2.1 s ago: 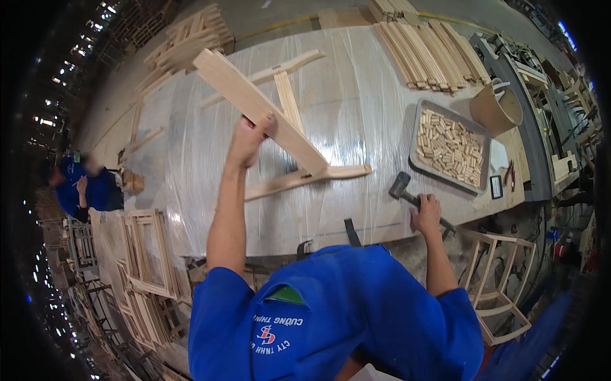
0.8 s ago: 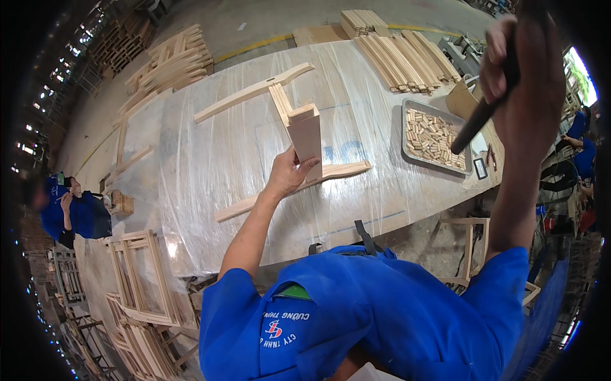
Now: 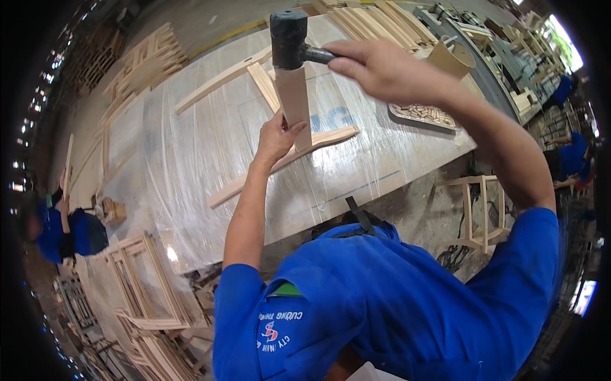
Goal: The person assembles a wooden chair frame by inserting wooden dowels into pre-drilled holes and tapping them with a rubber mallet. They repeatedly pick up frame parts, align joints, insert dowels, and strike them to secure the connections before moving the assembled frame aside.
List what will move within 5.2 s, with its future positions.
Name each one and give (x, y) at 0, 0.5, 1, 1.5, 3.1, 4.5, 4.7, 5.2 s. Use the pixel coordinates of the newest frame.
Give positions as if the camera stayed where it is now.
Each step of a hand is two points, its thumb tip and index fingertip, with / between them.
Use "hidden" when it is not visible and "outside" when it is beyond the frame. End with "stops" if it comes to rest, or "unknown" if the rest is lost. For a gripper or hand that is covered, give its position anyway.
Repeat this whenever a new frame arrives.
black rubber mallet: (320, 55) (308, 56) (411, 146) (412, 152) (412, 152) (412, 152) (411, 150) (383, 33)
grooved wooden rail with tenons: (294, 103) (296, 101) (292, 134) (287, 136) (297, 136) stops
grooved wooden rail with tenons: hidden hidden hidden hidden (407, 30) (235, 25) (239, 20) (237, 25)
left hand: (305, 124)/(296, 115) (302, 126)/(294, 116) (290, 157)/(283, 150) (286, 156)/(257, 158) (224, 180)/(213, 182) (243, 31)/(239, 34) (249, 28)/(242, 31) (249, 33)/(239, 33)
right hand: (334, 56)/(332, 47) (332, 74)/(325, 55) (412, 148)/(411, 142) (416, 85)/(414, 83) (417, 60)/(414, 62) (416, 163)/(424, 150) (413, 158)/(417, 151) (392, 40)/(387, 57)

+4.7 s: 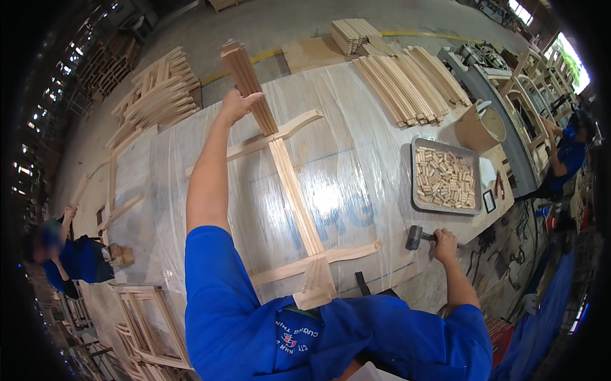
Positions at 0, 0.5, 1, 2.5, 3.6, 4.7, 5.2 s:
black rubber mallet: (429, 237) (432, 153) outside (435, 237) stops
grooved wooden rail with tenons: (250, 88) (249, 93) (265, 83) (259, 100) stops
small wooden dowel: hidden hidden hidden hidden (392, 240) (375, 243) (374, 241)
left hand: (263, 93)/(255, 92) (264, 98)/(252, 93) (276, 94)/(263, 84) (283, 268)/(280, 268) (356, 258)/(355, 242) stops
right hand: (429, 243)/(434, 235) (440, 159)/(428, 175) (254, 8)/(265, 3) (445, 209)/(446, 204) (393, 237)/(391, 232) (374, 243)/(374, 242) (420, 235)/(425, 229)

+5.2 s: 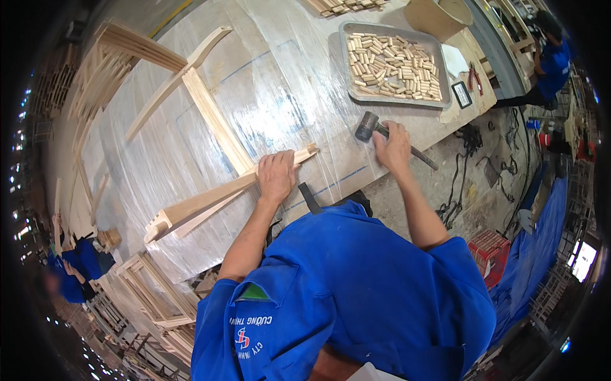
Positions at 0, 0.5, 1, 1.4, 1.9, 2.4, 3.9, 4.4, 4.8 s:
black rubber mallet: (387, 134) (379, 148) (369, 128) (354, 137) (384, 144) stops
H-shaped wooden chair leg frame: (217, 121) (223, 114) (225, 111) (225, 109) (227, 107) (222, 100) (223, 117) (223, 116) (221, 121)
grooved wooden rail with tenons: (202, 204) (218, 178) (215, 175) (211, 181) (207, 193) (199, 210) (245, 168) (245, 168) (251, 190)
grooved wooden rail with tenons: (143, 48) (145, 44) (150, 36) (151, 35) (153, 36) (152, 36) (133, 54) (134, 57) (133, 61)
small wooden dowel: (312, 147) (321, 129) (322, 131) (321, 132) (316, 137) (317, 139) (323, 148) (328, 153) (327, 160)
small wooden dowel: hidden hidden hidden hidden hidden (400, 83) (227, 21) stops
left hand: (296, 164)/(293, 150) (310, 147)/(304, 133) (308, 148)/(303, 136) (305, 150)/(301, 135) (300, 155)/(296, 140) (288, 122)/(277, 114) (209, 45)/(207, 37) (207, 46)/(209, 39) (208, 56)/(203, 48)
right hand: (372, 133)/(378, 126) (377, 133)/(370, 139) (357, 131)/(355, 135) (348, 140)/(346, 139) (405, 109)/(404, 105) (398, 85)/(399, 83) (228, 22)/(229, 22) (228, 26)/(230, 24) (270, 23)/(272, 22)

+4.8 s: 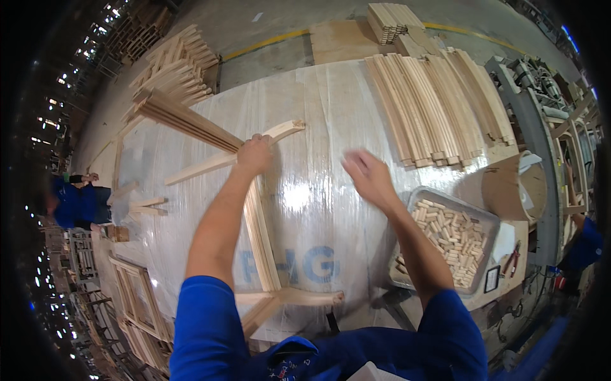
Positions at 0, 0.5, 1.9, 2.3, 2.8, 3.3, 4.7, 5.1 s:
black rubber mallet: (396, 311) (402, 310) (335, 133) (352, 196) (388, 324) (380, 321) stops
H-shaped wooden chair leg frame: (259, 229) (263, 247) hidden (263, 212) (266, 210) (248, 196) (141, 235) (155, 299)
grooved wooden rail with tenons: (259, 315) (221, 323) hidden (273, 307) (297, 266) (270, 250) (143, 306) (161, 300)
grooved wooden rail with tenons: (189, 122) (199, 137) hidden (214, 107) (209, 109) (186, 127) (51, 136) (58, 159)
small wooden dowel: (339, 298) (337, 284) hidden (345, 284) (352, 277) (347, 275) hidden hidden
small wooden dowel: (299, 124) (308, 152) hidden (296, 124) (290, 126) (279, 137) hidden hidden
left hand: (271, 152)/(269, 137) (196, 239)/(197, 220) unknown
right hand: (345, 165)/(348, 158) (409, 314)/(416, 310) (326, 142)/(328, 141) (358, 218)/(364, 208) (392, 333)/(400, 325) (357, 330)/(359, 324) (142, 277)/(150, 256) (147, 305)/(137, 294)

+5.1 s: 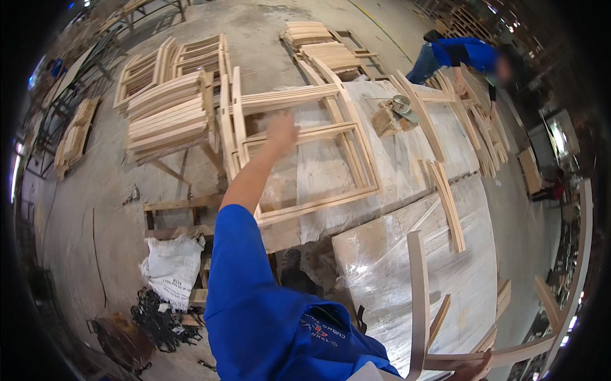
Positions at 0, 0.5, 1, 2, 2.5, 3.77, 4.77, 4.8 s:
H-shaped wooden chair leg frame: (489, 359) outside outside hidden hidden (526, 347) (514, 349) (514, 348)
grooved wooden rail with tenons: (437, 322) (434, 334) (429, 346) outside outside (469, 373) (469, 360) (469, 360)
grooved wooden rail with tenons: (548, 303) (525, 355) (517, 372) hidden hidden (538, 304) (519, 325) (519, 328)
wooden chair back frame with slats: (301, 148) (306, 142) (303, 147) (456, 288) (452, 320) (452, 338) stops
left hand: (299, 127)/(293, 116) (290, 108)/(288, 85) (273, 100)/(277, 77) (454, 269)/(452, 252) (454, 311)/(451, 292) (461, 377)/(472, 368) (463, 367)/(470, 358) (464, 366)/(471, 358)
right hand: (477, 349)/(489, 348) outside outside unknown

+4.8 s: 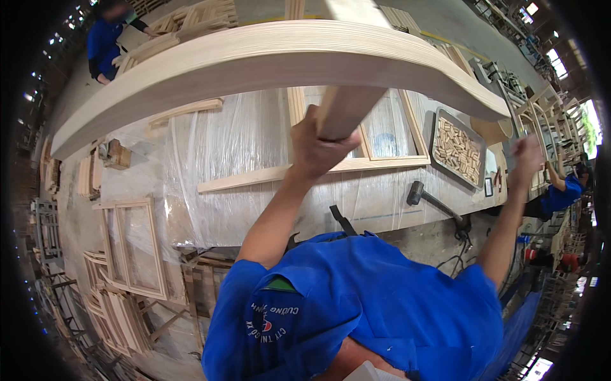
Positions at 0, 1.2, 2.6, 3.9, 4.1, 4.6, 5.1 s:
black rubber mallet: (432, 201) hidden hidden (393, 216) (375, 223) hidden hidden
H-shaped wooden chair leg frame: (358, 11) outside (328, 2) (285, 12) (302, 8) outside (326, 18)
grooved wooden rail with tenons: (339, 116) (305, 122) hidden (300, 118) (311, 116) (315, 117) (325, 127)
grooved wooden rail with tenons: (295, 10) hidden outside hidden hidden (260, 7) (259, 12)
left hand: (353, 127)/(332, 115) (330, 125)/(314, 113) (353, 152)/(339, 126) (333, 132)/(319, 129) (336, 131)/(325, 126) (343, 138)/(328, 122) (349, 148)/(337, 129)

